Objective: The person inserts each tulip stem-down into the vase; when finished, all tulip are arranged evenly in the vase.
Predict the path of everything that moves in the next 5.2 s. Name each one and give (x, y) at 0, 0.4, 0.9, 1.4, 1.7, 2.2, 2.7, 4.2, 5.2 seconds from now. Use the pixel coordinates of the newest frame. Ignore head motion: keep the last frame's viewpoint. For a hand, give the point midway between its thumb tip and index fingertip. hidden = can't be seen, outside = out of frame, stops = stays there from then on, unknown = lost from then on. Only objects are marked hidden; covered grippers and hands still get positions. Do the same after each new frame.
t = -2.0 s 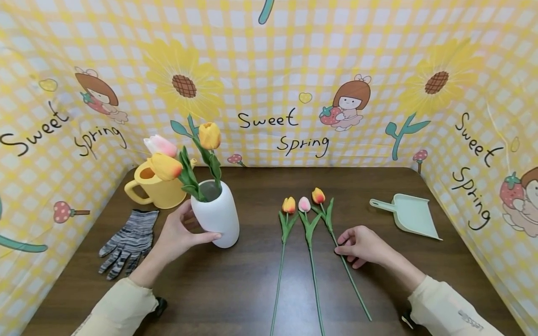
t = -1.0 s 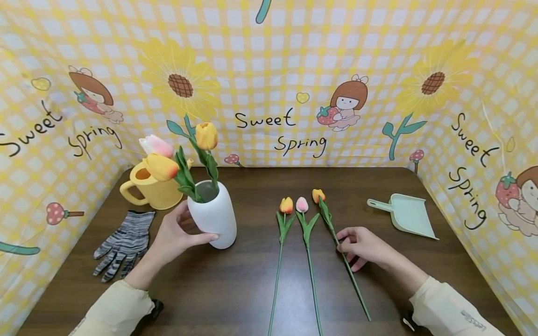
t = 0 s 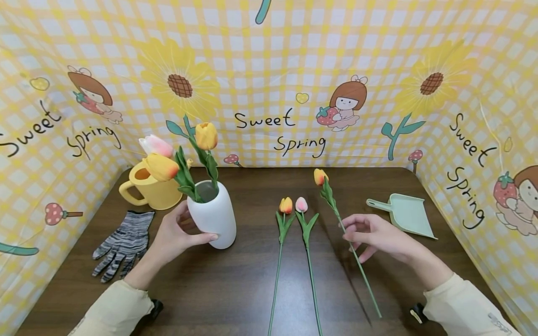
yellow-orange tulip: (340, 219) (350, 197) (362, 190) (375, 178) (377, 173) (353, 160) (320, 147) (247, 149) (197, 182)
right hand: (333, 231) (340, 217) (347, 208) (353, 197) (347, 190) (321, 173) (287, 158) (226, 161) (200, 174)

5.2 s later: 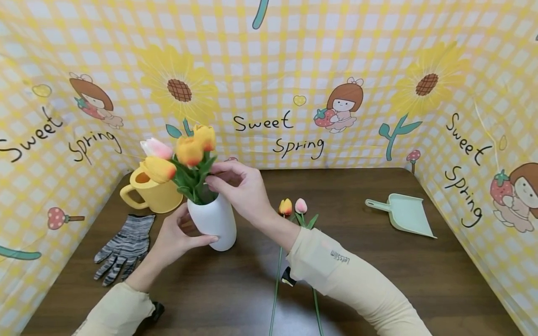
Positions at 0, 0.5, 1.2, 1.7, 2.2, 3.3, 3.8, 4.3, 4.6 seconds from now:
yellow-orange tulip: (197, 185) (200, 187) (213, 186) stops
right hand: (200, 176) (207, 174) (256, 183) (297, 209) (309, 236) (301, 247) (300, 250) stops

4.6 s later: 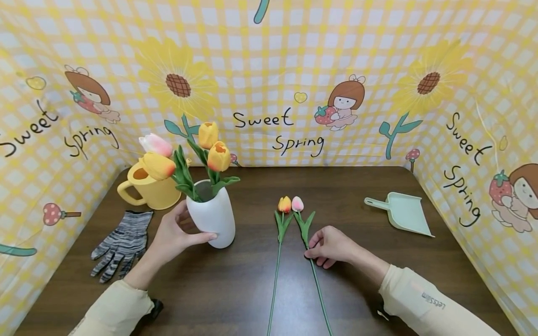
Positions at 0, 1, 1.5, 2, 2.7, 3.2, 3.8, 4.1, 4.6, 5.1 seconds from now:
pink tulip: (307, 245) (321, 215) (328, 188) (320, 165) (294, 159) (274, 157) (227, 159) (216, 169) (216, 178) (216, 178)
right hand: (299, 251) (310, 225) (310, 196) (299, 172) (273, 162) (255, 161) (214, 166) (209, 172) (229, 185) (266, 215)

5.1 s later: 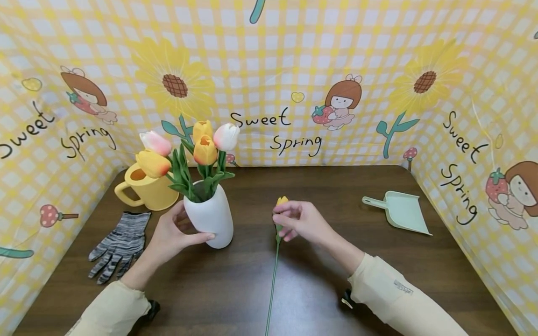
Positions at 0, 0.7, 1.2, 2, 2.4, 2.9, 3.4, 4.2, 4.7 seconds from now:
yellow-orange tulip: (277, 245) (277, 245) (276, 246) (278, 247) (277, 247) (276, 247) (274, 246) (274, 226) (290, 191)
right hand: (264, 215) (273, 250) (269, 251) (268, 256) (269, 256) (269, 256) (268, 252) (266, 238) (276, 204)

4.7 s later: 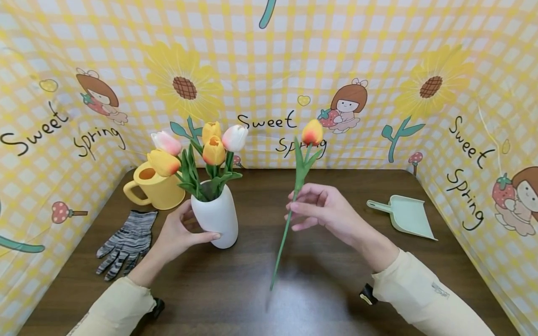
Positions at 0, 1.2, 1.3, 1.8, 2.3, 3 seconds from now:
yellow-orange tulip: (297, 190) (300, 171) (293, 172) (250, 178) (225, 171) (201, 192)
right hand: (281, 205) (276, 176) (272, 176) (232, 184) (213, 182) (202, 196)

